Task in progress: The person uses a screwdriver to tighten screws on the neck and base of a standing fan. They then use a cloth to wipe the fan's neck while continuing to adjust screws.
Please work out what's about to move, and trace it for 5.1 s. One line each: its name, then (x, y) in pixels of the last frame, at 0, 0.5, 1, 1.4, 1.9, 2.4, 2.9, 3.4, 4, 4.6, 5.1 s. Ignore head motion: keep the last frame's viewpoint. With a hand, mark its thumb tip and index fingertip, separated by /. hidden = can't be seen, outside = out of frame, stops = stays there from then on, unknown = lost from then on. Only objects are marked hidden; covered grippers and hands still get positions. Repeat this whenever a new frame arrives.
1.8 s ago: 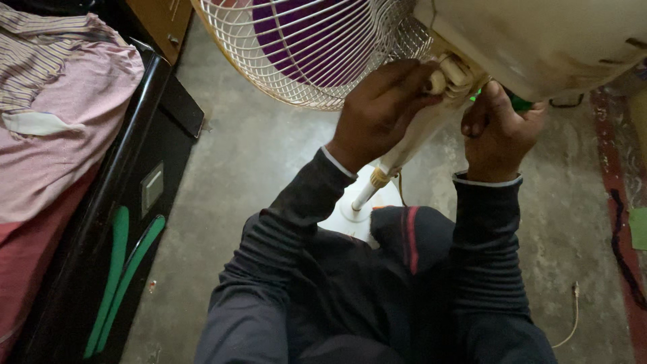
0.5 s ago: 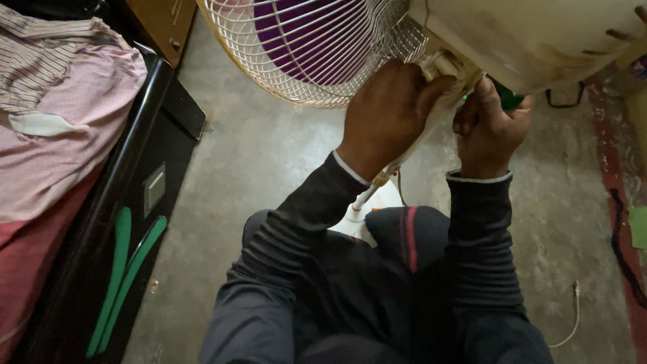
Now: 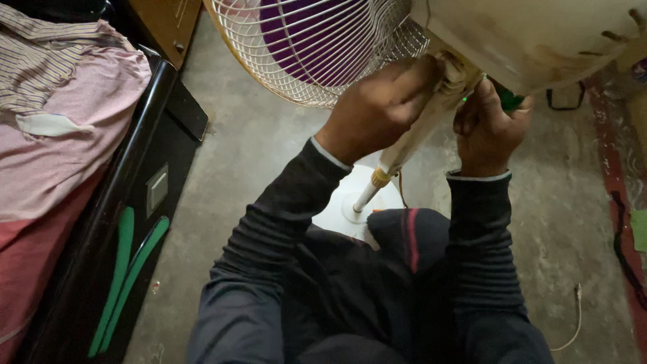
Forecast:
green-handled screwdriver with yellow shaft: (506, 97) (471, 176) (334, 173) (350, 140) (345, 136) (338, 128) (335, 125) (335, 125) (331, 121) (316, 116) (359, 126)
white standing fan with purple blades: (425, 123) (412, 121) stops
left hand: (424, 87)/(429, 73) (413, 214)/(419, 172) (303, 205)/(301, 192) (322, 174)/(319, 160) (313, 170)/(307, 156) (303, 160)/(299, 146) (301, 153)/(300, 141) (299, 154)/(292, 127) (290, 141)/(298, 117) (282, 139)/(271, 125) (347, 158)/(341, 138)
right hand: (487, 85)/(487, 80) (454, 181)/(422, 157) (505, 91)/(503, 70) (446, 97)/(479, 55) (443, 85)/(477, 54) (442, 85)/(476, 54) (445, 88)/(477, 55) (444, 85)/(483, 55) (446, 86)/(486, 53) (443, 81)/(470, 57) (444, 75)/(467, 61)

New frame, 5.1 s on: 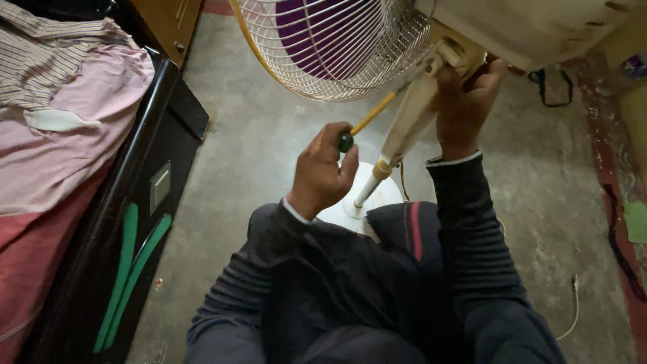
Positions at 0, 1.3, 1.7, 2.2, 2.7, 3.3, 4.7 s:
green-handled screwdriver with yellow shaft: (368, 117) (347, 111) (353, 112) (346, 109) (346, 106) (351, 113) (318, 180)
left hand: (356, 148)/(350, 129) (320, 143)/(316, 118) (319, 131)/(321, 108) (314, 138)/(310, 113) (324, 128)/(323, 124) (333, 142)/(321, 116) (305, 201)/(296, 184)
right hand: (449, 69)/(471, 55) (441, 74)/(469, 54) (450, 71)/(475, 54) (448, 74)/(475, 52) (445, 81)/(476, 49) (449, 75)/(478, 58) (511, 62)/outside

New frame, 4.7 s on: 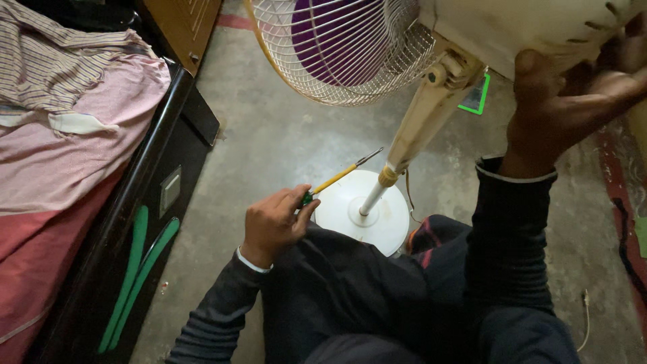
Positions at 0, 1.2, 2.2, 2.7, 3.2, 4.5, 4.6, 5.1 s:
green-handled screwdriver with yellow shaft: (331, 181) (420, 206) (434, 219) (436, 213) (438, 211) (435, 214) (438, 212) (440, 212)
left hand: (317, 201)/(309, 185) (415, 238)/(411, 222) (407, 178)/(401, 157) (407, 178)/(399, 157) (407, 181)/(398, 157) stops
right hand: (517, 67)/outside (409, 253)/(407, 235) (441, 241)/(448, 228) (443, 232)/(450, 219) (448, 231)/(458, 224) (444, 235)/(451, 228) (444, 233)/(454, 229) (446, 229)/(455, 229)

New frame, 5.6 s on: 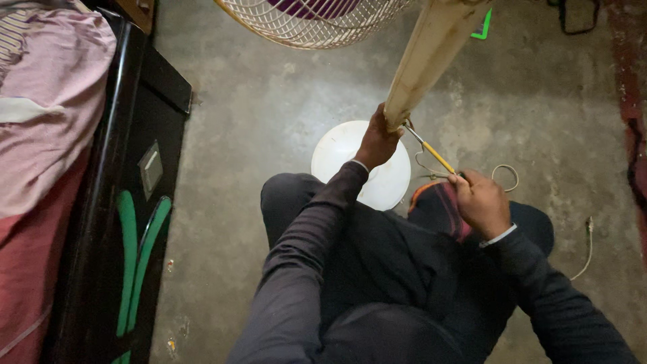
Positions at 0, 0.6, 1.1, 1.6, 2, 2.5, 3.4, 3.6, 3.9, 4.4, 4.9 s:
green-handled screwdriver with yellow shaft: (442, 162) (433, 167) (421, 162) (421, 162) (425, 164) (422, 161) (424, 154) (423, 154) (430, 152) (418, 158) (421, 157)
white standing fan with purple blades: (427, 56) (426, 46) (422, 53) (420, 52) (419, 54) (419, 54) (415, 48) (418, 48) stops
left hand: (400, 132)/(392, 102) (394, 124)/(382, 97) (389, 124)/(379, 99) (393, 135)/(395, 133) (395, 210)/(394, 205) (382, 142)/(381, 145) (404, 136)/(413, 133) (404, 136)/(412, 135) (390, 124)/(393, 123) (386, 122)/(376, 97) (384, 120)/(376, 97)
right hand: (455, 174)/(456, 179) (444, 190)/(446, 184) (427, 181)/(434, 173) (424, 183)/(432, 171) (431, 183)/(437, 170) (428, 182)/(436, 168) (431, 175)/(439, 159) (427, 174)/(434, 160) (437, 172)/(444, 157) (426, 179)/(429, 169) (430, 175)/(436, 167)

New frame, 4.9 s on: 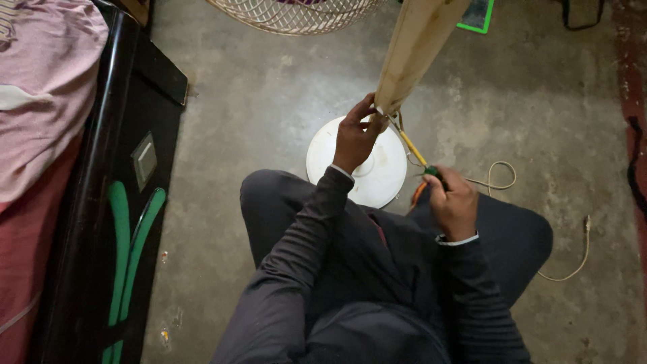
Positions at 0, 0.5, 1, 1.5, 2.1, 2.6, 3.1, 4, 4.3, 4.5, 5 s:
green-handled screwdriver with yellow shaft: (418, 155) (413, 156) (413, 155) (412, 156) (420, 156) (421, 154) (428, 156) (456, 157) (436, 148) (438, 144) (434, 148)
left hand: (381, 116)/(373, 91) (380, 116)/(374, 91) (382, 117)/(373, 94) (382, 117)/(374, 92) (382, 117)/(376, 91) (380, 116)/(374, 91) (378, 117)/(375, 93) (391, 120)/(394, 80) (386, 107)/(392, 79) (383, 107)/(387, 79) (379, 107)/(386, 82)
right hand: (427, 173)/(433, 166) (418, 181)/(433, 171) (420, 177)/(429, 170) (424, 177)/(422, 172) (432, 173)/(436, 163) (428, 172)/(434, 160) (436, 176)/(442, 166) (468, 177)/(474, 166) (447, 170)/(453, 158) stops

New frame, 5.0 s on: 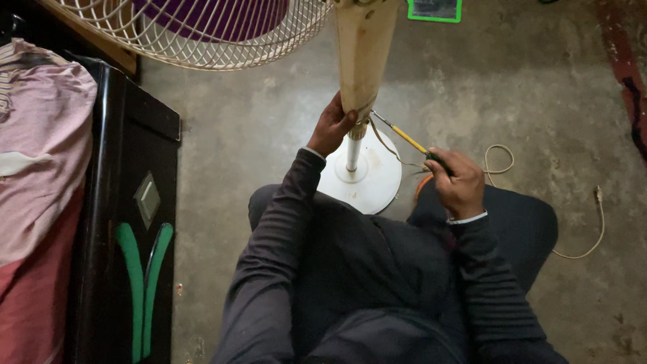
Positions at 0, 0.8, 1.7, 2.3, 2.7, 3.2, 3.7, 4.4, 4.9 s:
green-handled screwdriver with yellow shaft: (414, 144) (413, 147) (419, 139) (417, 125) (395, 122) (386, 114) (382, 116) (392, 97) (393, 105)
white standing fan with purple blades: (363, 56) (366, 59) (360, 44) (287, 43) (266, 56) (260, 66) (259, 68) (263, 68) (266, 67)
left hand: (355, 113)/(359, 88) (356, 116)/(359, 90) (379, 81)/(362, 62) (329, 70)/(315, 56) (310, 75)/(299, 63) (305, 77)/(292, 64) (303, 78)/(290, 65) (306, 80)/(296, 66) (308, 78)/(298, 64)
right hand: (427, 161)/(432, 148) (423, 166)/(427, 154) (428, 160)/(431, 145) (430, 144)/(432, 130) (407, 137)/(408, 125) (398, 129)/(400, 115) (396, 133)/(401, 118) (411, 103)/(411, 90) (409, 117)/(414, 102)

